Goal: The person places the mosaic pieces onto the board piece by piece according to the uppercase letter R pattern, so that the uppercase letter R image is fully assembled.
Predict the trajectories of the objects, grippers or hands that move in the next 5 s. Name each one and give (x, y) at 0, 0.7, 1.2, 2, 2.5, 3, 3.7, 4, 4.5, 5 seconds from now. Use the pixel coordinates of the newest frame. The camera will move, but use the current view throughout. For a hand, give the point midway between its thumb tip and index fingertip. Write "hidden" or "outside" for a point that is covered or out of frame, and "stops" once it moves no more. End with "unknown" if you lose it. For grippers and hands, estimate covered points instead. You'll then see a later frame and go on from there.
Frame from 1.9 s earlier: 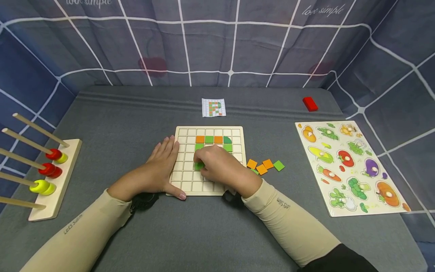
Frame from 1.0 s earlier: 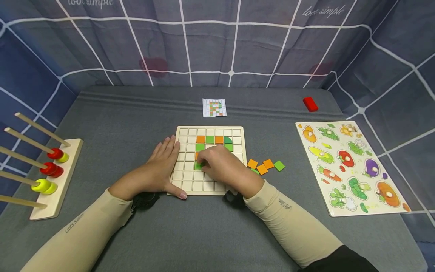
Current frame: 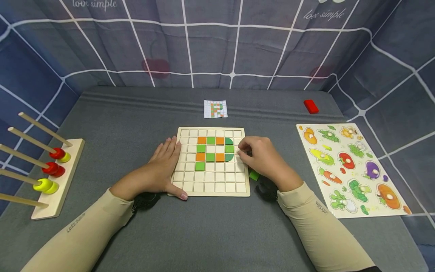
orange square mosaic tile: (253, 165) (253, 165) (253, 164) (254, 163) (254, 161) (254, 158) (239, 160) (226, 165) (208, 172) (198, 177)
right hand: (237, 152) (248, 158) (248, 162) (252, 164) (253, 162) (251, 159) (237, 162) (225, 167) (208, 173) (198, 179)

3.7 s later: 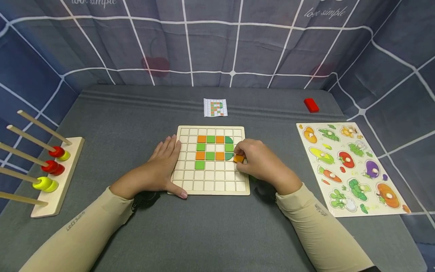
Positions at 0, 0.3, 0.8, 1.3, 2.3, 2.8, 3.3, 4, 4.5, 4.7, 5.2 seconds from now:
orange square mosaic tile: (239, 159) (226, 164) (208, 171) (198, 176) stops
right hand: (237, 160) (225, 165) (208, 172) (198, 178) (212, 168) (232, 159) (249, 154) (252, 158) (248, 171) (248, 178) (251, 177)

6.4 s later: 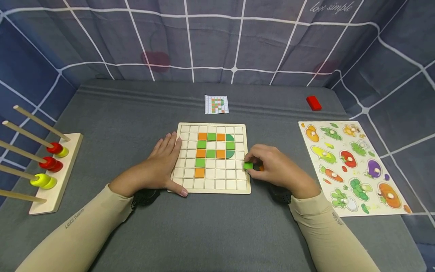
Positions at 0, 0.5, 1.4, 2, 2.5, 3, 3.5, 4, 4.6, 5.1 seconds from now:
green square mosaic tile: (248, 165) (230, 169) (202, 178) (197, 183) stops
right hand: (246, 168) (227, 172) (199, 181) (197, 189) (199, 190) (212, 181) (251, 154) (257, 159) (261, 169) (261, 172)

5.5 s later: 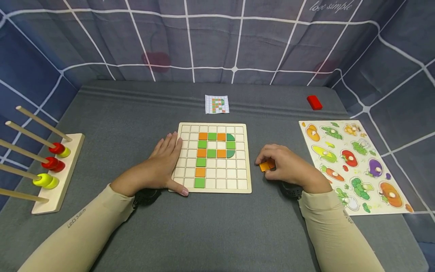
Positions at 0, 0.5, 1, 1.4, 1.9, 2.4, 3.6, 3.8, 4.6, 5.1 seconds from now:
orange square mosaic tile: (264, 166) (262, 165) (258, 162) (253, 159) (238, 160) (224, 162) (210, 163) stops
right hand: (262, 170) (260, 167) (255, 164) (251, 161) (236, 161) (223, 164) (209, 166) (209, 167) (248, 158) (266, 151)

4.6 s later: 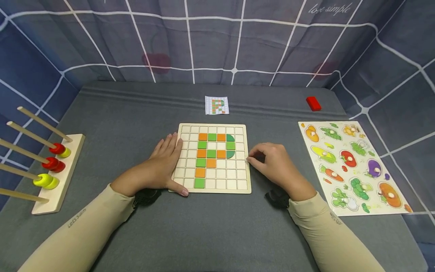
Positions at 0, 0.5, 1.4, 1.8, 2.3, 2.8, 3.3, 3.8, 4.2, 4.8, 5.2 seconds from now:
green square mosaic tile: hidden hidden (281, 162) (281, 163) (281, 162) (281, 160) (276, 157) (256, 159) (238, 163) (222, 172) (221, 173)
right hand: (247, 158) (265, 152) (275, 163) (275, 166) (276, 166) (276, 164) (272, 160) (253, 161) (236, 166) (222, 173) (219, 175)

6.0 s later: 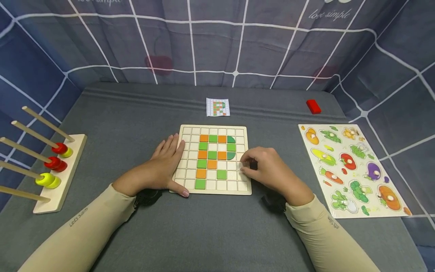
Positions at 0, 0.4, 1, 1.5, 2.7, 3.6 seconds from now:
orange square mosaic tile: (271, 165) (271, 165) (271, 164) (270, 164) (256, 164) hidden
right hand: (241, 167) (261, 161) (267, 165) (268, 166) (254, 166) unknown

